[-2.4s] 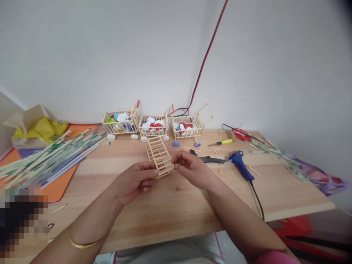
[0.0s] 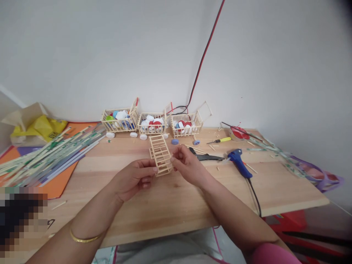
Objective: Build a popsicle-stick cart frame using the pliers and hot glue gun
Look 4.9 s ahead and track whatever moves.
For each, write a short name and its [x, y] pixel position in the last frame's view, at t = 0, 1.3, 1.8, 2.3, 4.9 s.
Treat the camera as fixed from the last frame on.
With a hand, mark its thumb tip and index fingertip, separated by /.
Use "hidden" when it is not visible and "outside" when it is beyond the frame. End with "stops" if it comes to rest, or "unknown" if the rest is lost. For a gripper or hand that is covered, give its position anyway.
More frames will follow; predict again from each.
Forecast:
left hand: [161, 171]/[162, 167] [161, 172]/[162, 169] [158, 170]/[160, 166] [149, 142]/[149, 139] [108, 89]/[109, 111]
right hand: [170, 159]/[174, 157] [172, 161]/[175, 157] [181, 161]/[179, 154] [187, 149]/[185, 143] [205, 118]/[201, 123]

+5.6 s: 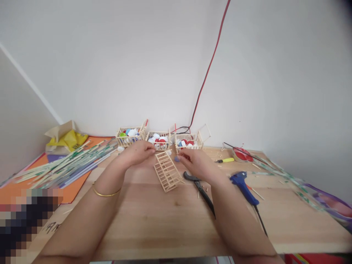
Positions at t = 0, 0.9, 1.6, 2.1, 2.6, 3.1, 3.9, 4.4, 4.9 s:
unfinished wooden stick cart frame: [167, 172] [172, 169] [188, 159] [190, 156] [190, 145] [190, 144] [188, 134] [187, 135] [185, 135]
right hand: [180, 157]/[183, 163] [172, 156]/[172, 162] [192, 143]/[187, 145] [195, 139]/[192, 143] [199, 135]/[195, 137] [202, 134]/[193, 135] [185, 154]/[176, 147] [185, 157]/[175, 151] [185, 155]/[181, 155]

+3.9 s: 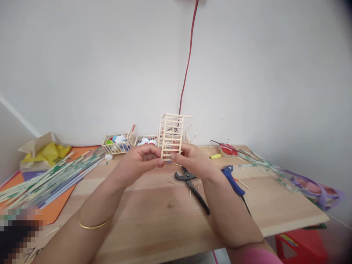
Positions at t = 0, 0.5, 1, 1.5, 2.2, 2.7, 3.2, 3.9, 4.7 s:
unfinished wooden stick cart frame: [171, 136] [171, 137] [169, 137] [168, 133] [170, 135] [164, 129] [165, 129] [165, 128] [155, 115]
left hand: [165, 161]/[162, 159] [165, 162]/[162, 159] [166, 162]/[163, 159] [164, 158]/[162, 155] [165, 159]/[164, 155] [161, 154]/[159, 150] [161, 153]/[160, 149] [161, 152]/[161, 148] [152, 145]/[150, 140]
right hand: [171, 156]/[161, 150] [171, 158]/[161, 153] [171, 156]/[167, 157] [170, 156]/[165, 146] [171, 156]/[163, 146] [179, 148]/[175, 146] [181, 150]/[174, 147] [182, 149]/[178, 143] [216, 160]/[214, 162]

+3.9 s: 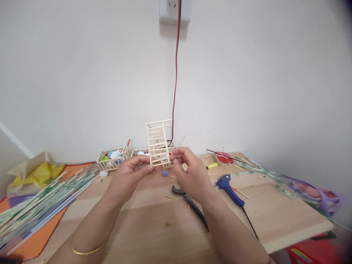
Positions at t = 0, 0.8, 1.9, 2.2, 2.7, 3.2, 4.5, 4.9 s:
unfinished wooden stick cart frame: [158, 143] [148, 132] [142, 133] [136, 130] [137, 132] [138, 131] [139, 132] [159, 146]
blue hot glue gun: [228, 187] [228, 187] [194, 171] [186, 167] [183, 165] [184, 165] hidden [244, 190]
left hand: [155, 167]/[155, 162] [145, 161]/[144, 155] [141, 160]/[140, 157] [137, 159]/[137, 155] [138, 160]/[138, 156] [140, 160]/[138, 156] [138, 158]/[136, 154] [150, 164]/[149, 161]
right hand: [176, 162]/[171, 156] [208, 171]/[207, 174] unknown

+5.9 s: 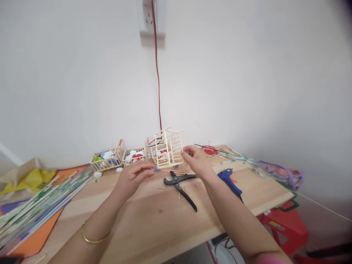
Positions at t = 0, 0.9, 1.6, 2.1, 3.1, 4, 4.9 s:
unfinished wooden stick cart frame: [168, 149] [142, 189] [142, 190] [145, 190] [145, 191] [143, 191] [130, 191]
left hand: [152, 170]/[154, 170] [120, 200]/[125, 164] [133, 206]/[129, 167] [135, 207]/[131, 168] [135, 206]/[132, 169] [132, 193]/[127, 165] [141, 185]/[145, 184]
right hand: [181, 153]/[182, 154] [152, 177]/[151, 179] [154, 167]/[154, 168] [150, 180]/[147, 174] [150, 178]/[148, 177] [155, 181]/[156, 184] [150, 187]/[148, 186]

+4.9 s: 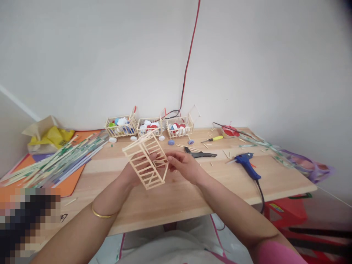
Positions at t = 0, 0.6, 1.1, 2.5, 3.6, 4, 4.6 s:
blue hot glue gun: [246, 163] [245, 160] hidden [180, 158] [240, 159] stops
left hand: [157, 155]/[161, 155] [154, 154]/[156, 153] [154, 155]/[157, 153] [155, 153]/[158, 154] [152, 153]/[155, 151] [154, 154]/[157, 152] [155, 155]/[157, 153]
right hand: [168, 158]/[165, 158] [246, 165]/[249, 166] unknown

